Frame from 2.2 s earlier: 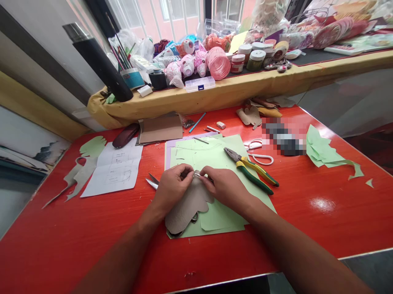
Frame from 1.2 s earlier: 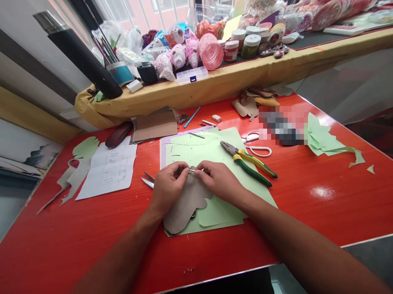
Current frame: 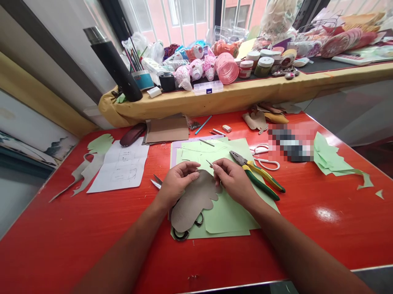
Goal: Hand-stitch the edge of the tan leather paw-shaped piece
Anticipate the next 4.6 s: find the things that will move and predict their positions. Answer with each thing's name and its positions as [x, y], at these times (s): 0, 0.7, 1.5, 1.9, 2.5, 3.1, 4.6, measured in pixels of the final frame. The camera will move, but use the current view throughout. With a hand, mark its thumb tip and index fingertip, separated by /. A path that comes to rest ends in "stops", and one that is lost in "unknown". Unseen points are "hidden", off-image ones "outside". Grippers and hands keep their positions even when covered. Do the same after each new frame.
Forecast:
thin metal stitching tool: [209, 163] [202, 173] [202, 175] [202, 174] [202, 174] [203, 175] [202, 172]
left hand: [201, 174]/[199, 167] [201, 174]/[202, 169] [203, 177]/[203, 177] [201, 175]/[201, 175] [201, 177]/[199, 176] [200, 177]/[200, 177] [195, 167]/[199, 168]
right hand: [213, 165]/[212, 170] [205, 174]/[206, 180] [205, 175]/[207, 181] [205, 175]/[207, 180] [205, 175]/[207, 181] [206, 175]/[207, 181] [207, 176]/[205, 177]

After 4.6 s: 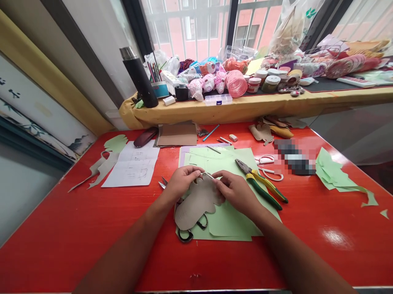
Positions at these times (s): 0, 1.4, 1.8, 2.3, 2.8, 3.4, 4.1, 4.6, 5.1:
left hand: [203, 171]/[206, 172] [205, 177]/[203, 175] [205, 176]/[202, 176] [207, 177]/[203, 177] [206, 176]/[203, 176] [205, 178]/[205, 179] stops

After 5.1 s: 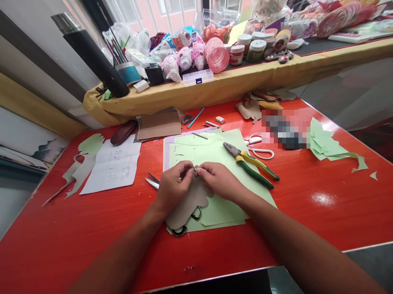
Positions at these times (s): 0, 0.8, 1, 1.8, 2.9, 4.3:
tan paw-shaped leather piece: [188, 201] [190, 197] [190, 197] [189, 200] [191, 197] [188, 190]
left hand: [192, 170]/[194, 170] [194, 165]/[194, 167] [192, 166]/[193, 169] [192, 171]/[194, 175] [191, 165]/[191, 168] [183, 170]/[183, 170]

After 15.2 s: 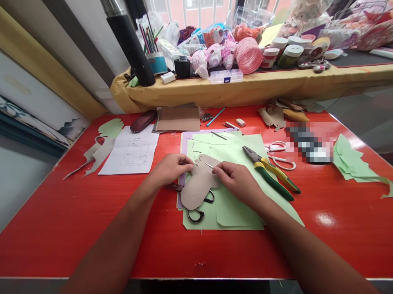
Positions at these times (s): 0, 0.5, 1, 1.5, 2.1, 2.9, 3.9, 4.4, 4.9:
thin metal stitching tool: [209, 166] [208, 166] [195, 167] [199, 167] [199, 169] [197, 167] [197, 168] [198, 169] [195, 166]
left hand: [196, 166]/[195, 167] [194, 165]/[194, 166] [192, 166]/[193, 166] [194, 165]/[193, 166] [194, 166]/[195, 167] [191, 161]/[188, 164] [194, 165]/[194, 167] [194, 166]/[195, 167] [192, 162]/[189, 164]
right hand: [215, 169]/[215, 177] [213, 170]/[213, 177] [200, 168]/[203, 176] [204, 170]/[205, 177] [204, 171]/[206, 177] [202, 170]/[204, 174] stops

